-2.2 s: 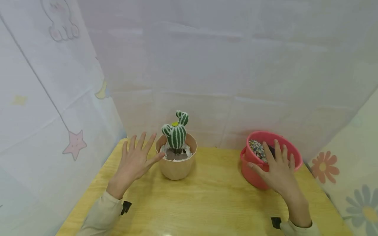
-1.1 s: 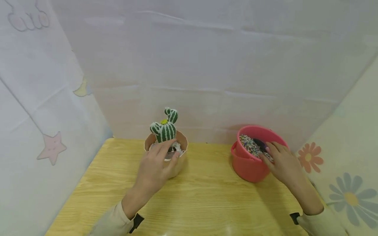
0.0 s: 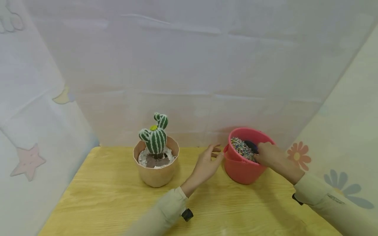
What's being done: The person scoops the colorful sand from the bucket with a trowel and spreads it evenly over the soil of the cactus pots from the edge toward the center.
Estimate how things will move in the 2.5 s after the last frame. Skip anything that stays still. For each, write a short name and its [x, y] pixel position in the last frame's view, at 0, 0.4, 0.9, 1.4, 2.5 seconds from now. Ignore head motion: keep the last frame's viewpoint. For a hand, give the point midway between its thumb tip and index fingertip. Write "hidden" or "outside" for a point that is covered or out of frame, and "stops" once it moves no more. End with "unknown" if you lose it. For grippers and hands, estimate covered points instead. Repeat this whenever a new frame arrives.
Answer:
purple trowel with pink handle: [252, 146] [252, 145] [259, 143] [259, 148] hidden
left hand: [218, 148] [226, 142] stops
right hand: [253, 157] [257, 152] [264, 145] [268, 153] unknown

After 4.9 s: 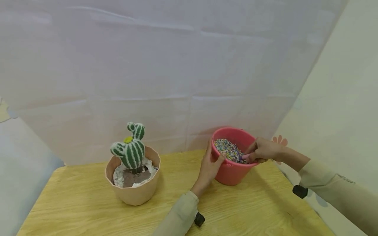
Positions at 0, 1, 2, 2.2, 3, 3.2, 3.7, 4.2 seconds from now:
purple trowel with pink handle: [242, 157] [232, 148] [240, 145] [241, 145] [234, 144] [232, 144] [226, 143] [221, 145]
left hand: [213, 145] [213, 145] [213, 149] [212, 150] [200, 160] [197, 164] [187, 170] [175, 178]
right hand: [240, 159] [242, 153] [248, 151] [249, 152] [244, 152] [242, 153] [238, 153] [232, 154]

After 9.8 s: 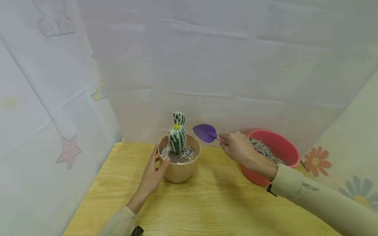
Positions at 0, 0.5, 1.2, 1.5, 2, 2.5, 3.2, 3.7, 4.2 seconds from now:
purple trowel with pink handle: [207, 134] [226, 132] [251, 134] [264, 135] [278, 138] [280, 140] [277, 141] [276, 144] [274, 147]
left hand: [158, 151] [161, 151] [183, 151] [205, 153] [228, 153] [239, 146] [249, 143] stops
right hand: [214, 140] [235, 142] [258, 146] [271, 148] [285, 149] [288, 152] [288, 150] [288, 153] [279, 153]

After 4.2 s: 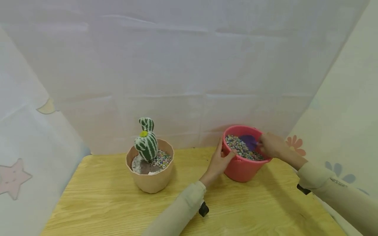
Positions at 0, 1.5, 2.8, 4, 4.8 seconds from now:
purple trowel with pink handle: [250, 142] [249, 154] [243, 145] stops
left hand: [224, 142] [224, 142] [224, 142] [204, 155] [195, 162]
right hand: [255, 148] [250, 156] [252, 150] [259, 153] [257, 152]

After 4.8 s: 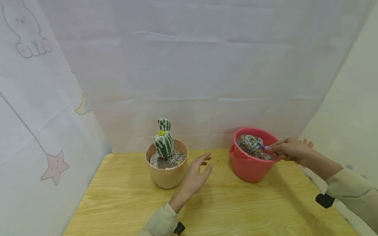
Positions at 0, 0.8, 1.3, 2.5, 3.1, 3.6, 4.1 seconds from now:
purple trowel with pink handle: [254, 143] [253, 144] [251, 144] [244, 144] [240, 145] [236, 145] [232, 145]
left hand: [207, 158] [202, 161] [197, 163] [193, 166] [183, 169] [168, 167] [157, 162]
right hand: [265, 152] [263, 152] [262, 153] [254, 152] [250, 153] [244, 153] [240, 151]

